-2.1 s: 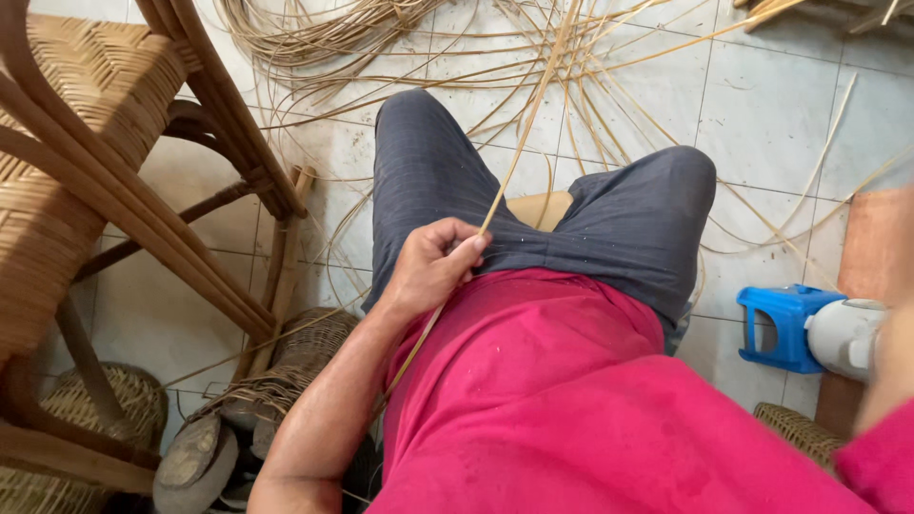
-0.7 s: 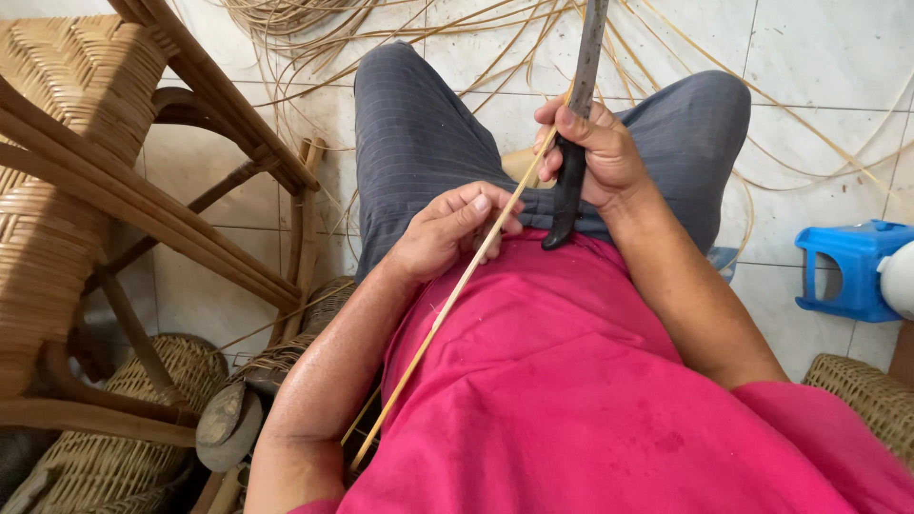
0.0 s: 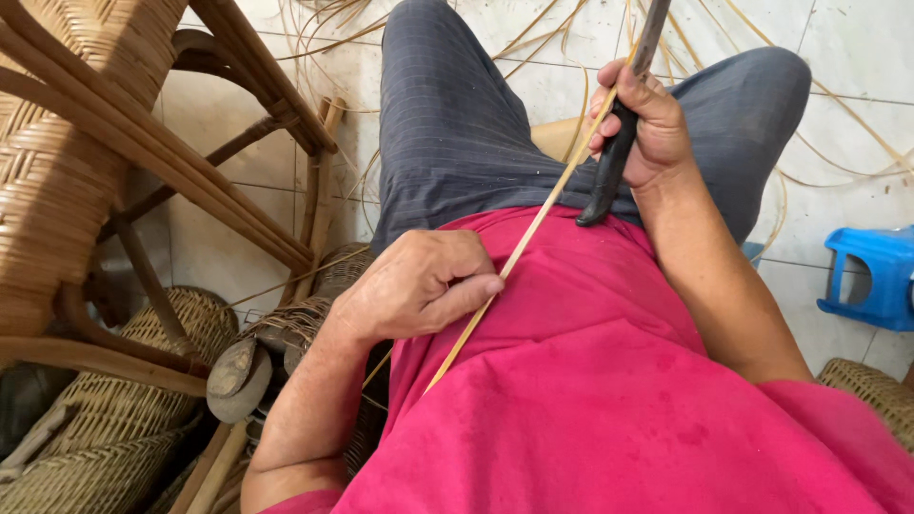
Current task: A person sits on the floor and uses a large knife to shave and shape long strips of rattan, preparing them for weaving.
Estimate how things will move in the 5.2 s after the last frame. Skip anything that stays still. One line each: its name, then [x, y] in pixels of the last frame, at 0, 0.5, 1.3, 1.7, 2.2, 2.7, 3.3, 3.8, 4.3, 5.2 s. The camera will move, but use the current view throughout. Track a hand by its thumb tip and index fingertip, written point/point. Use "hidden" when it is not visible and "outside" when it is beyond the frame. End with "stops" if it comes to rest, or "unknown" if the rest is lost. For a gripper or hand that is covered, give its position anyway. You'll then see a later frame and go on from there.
large black-handled knife: [628, 97] [623, 91] [595, 74] [581, 73] [608, 100] [582, 199] [634, 79] [621, 84] [540, 179] [536, 189]
long rattan strip: [543, 211] [549, 204] [520, 161] [539, 116] [570, 112] [571, 119] [571, 139] [572, 126] [572, 111] [579, 114]
left hand: [499, 287]/[481, 296] [420, 243]/[423, 229] [516, 201]/[519, 176] [527, 148]/[530, 152] [518, 197]/[525, 195] [515, 211]/[524, 210] [505, 227]/[511, 225] [534, 177]/[549, 176] [528, 181]/[546, 160] [535, 201]/[554, 184]
right hand: [622, 75]/[601, 81] [606, 77]/[587, 82] [560, 78]/[551, 85] [574, 62]/[543, 94] [609, 120]/[570, 91] [591, 177]/[550, 127] [614, 89]/[589, 73] [583, 99]/[576, 89] [564, 199]/[548, 134] [542, 207]/[525, 118]

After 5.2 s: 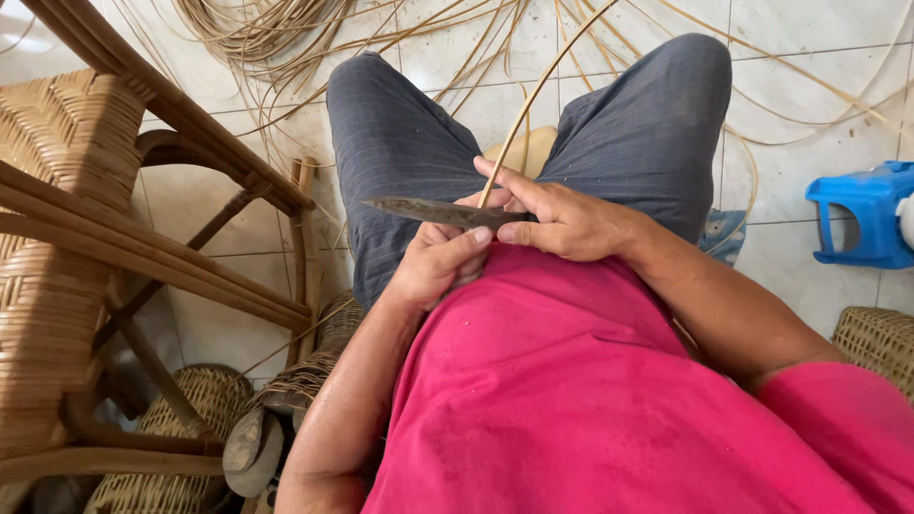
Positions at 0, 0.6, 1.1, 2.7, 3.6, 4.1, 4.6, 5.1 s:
large black-handled knife: [486, 218] [594, 32] [656, 12] [612, 3] [488, 179] [484, 179] [492, 174] [678, 52]
long rattan strip: [508, 143] [518, 145] [508, 123] [491, 140] [504, 119] [505, 122] [512, 120] [542, 105]
left hand: [488, 230]/[502, 210] [494, 215]/[508, 214] [438, 193]/[450, 194] [462, 225]/[471, 220] [487, 199]/[489, 199] [477, 184]/[479, 201] [471, 201]/[482, 201] [482, 204]/[495, 201]
right hand: [494, 235]/[461, 156] outside/[570, 13] outside outside/[564, 13] [496, 199]/[481, 159] [501, 197]/[501, 160] [515, 185]/[487, 154] [702, 61]/[659, 7]

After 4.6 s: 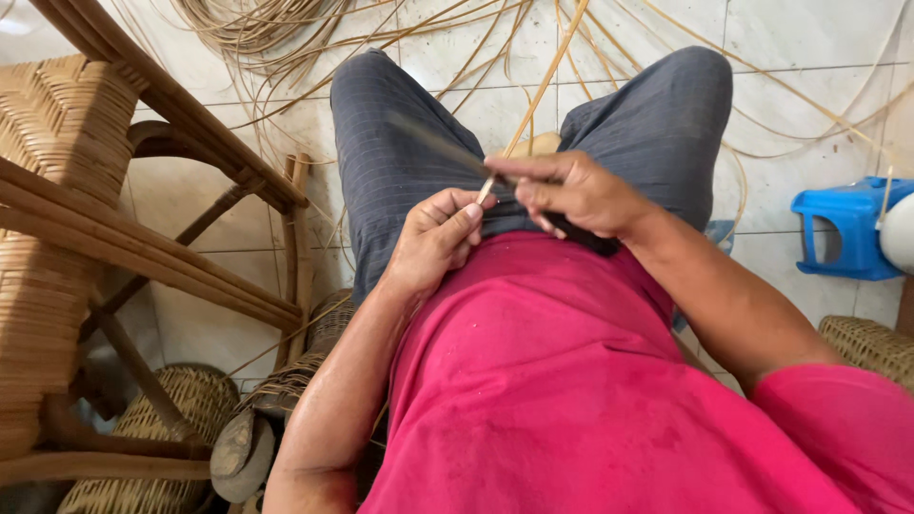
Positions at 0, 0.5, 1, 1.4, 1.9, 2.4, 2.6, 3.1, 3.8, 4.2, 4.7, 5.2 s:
large black-handled knife: [500, 181] [694, 71] [644, 130] [594, 199] [651, 123] [722, 5] outside outside outside [566, 54] [542, 158] [590, 62]
long rattan strip: [523, 128] [555, 115] [586, 100] [595, 84] [576, 114] [603, 81] [648, 51] outside outside [559, 42] [578, 83] [541, 121]
left hand: [477, 207]/[488, 207] [491, 211]/[503, 209] [511, 212]/[520, 203] [508, 216]/[517, 208] [494, 235]/[504, 226] [506, 188]/[508, 194] [589, 129]/[550, 127] [562, 71]/[555, 75] [517, 42]/[523, 78] [509, 139]/[521, 140] [508, 176]/[517, 179] [490, 228]/[496, 220]
right hand: [523, 193]/[495, 160] [720, 80]/[677, 25] [627, 127]/[602, 83] [581, 170]/[560, 139] [626, 113]/[614, 80] outside outside outside outside [570, 36]/[532, 52] [556, 169]/[527, 125] [579, 65]/[565, 54]

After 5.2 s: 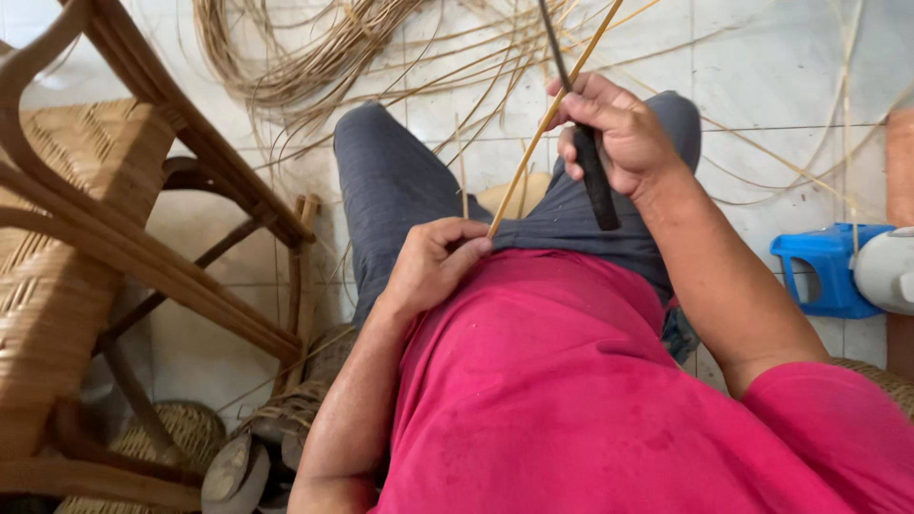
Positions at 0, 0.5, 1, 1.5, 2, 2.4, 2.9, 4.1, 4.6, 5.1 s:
large black-handled knife: [571, 100] [541, 123] [530, 130] [537, 121] [510, 143] [514, 127] [499, 136] [575, 168] [513, 247] [582, 147]
long rattan strip: [531, 148] [517, 174] [513, 174] [516, 171] [499, 167] [499, 160] [502, 133] [539, 147] [524, 145] [520, 157]
left hand: [487, 243]/[493, 237] [464, 219]/[475, 223] [480, 154]/[478, 175] [487, 219]/[492, 231] [429, 97]/[431, 111] [379, 81]/[372, 47] [451, 91]/[440, 104] [496, 237]/[514, 229] [487, 245]/[498, 236] [480, 253]/[487, 244]
right hand: [562, 102]/[550, 94] [535, 126]/[528, 120] [526, 140]/[517, 133] [532, 135]/[524, 129] [506, 158]/[497, 153] [511, 143]/[502, 136] [494, 156]/[485, 149] [549, 161]/[511, 126] [524, 229]/[481, 200] [562, 145]/[532, 126]

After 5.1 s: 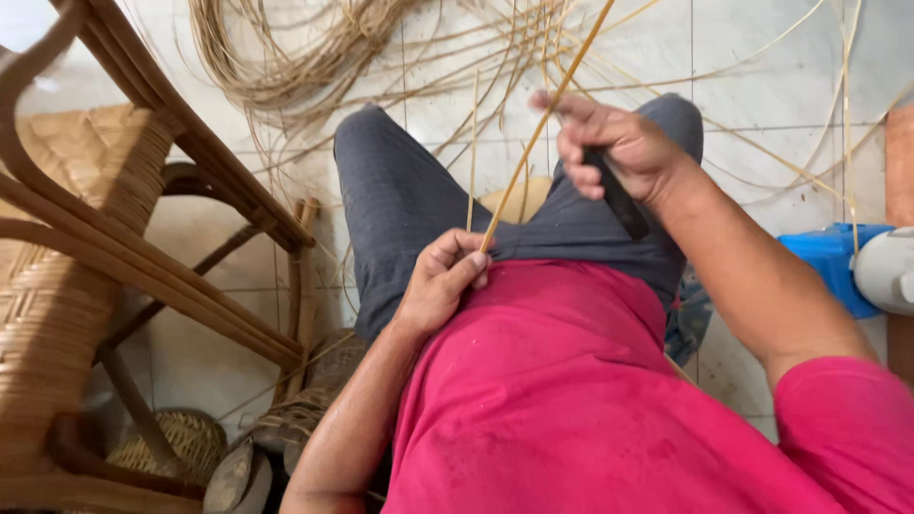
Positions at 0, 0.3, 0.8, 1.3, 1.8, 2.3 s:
large black-handled knife: [586, 150] [558, 130] [547, 181] [548, 175] [531, 184] [527, 180]
long rattan strip: [523, 160] [522, 146] [575, 114] [575, 120] [565, 117] [543, 106]
left hand: [483, 258]/[490, 248] [488, 230]/[510, 206] [525, 195]/[550, 185] [548, 199]/[560, 186] [539, 190]/[541, 207] [520, 181]/[526, 181]
right hand: [566, 148]/[534, 129] [562, 140]/[522, 105] [563, 202]/[517, 137] [563, 194]/[517, 130] [549, 212]/[514, 148] [538, 198]/[510, 169]

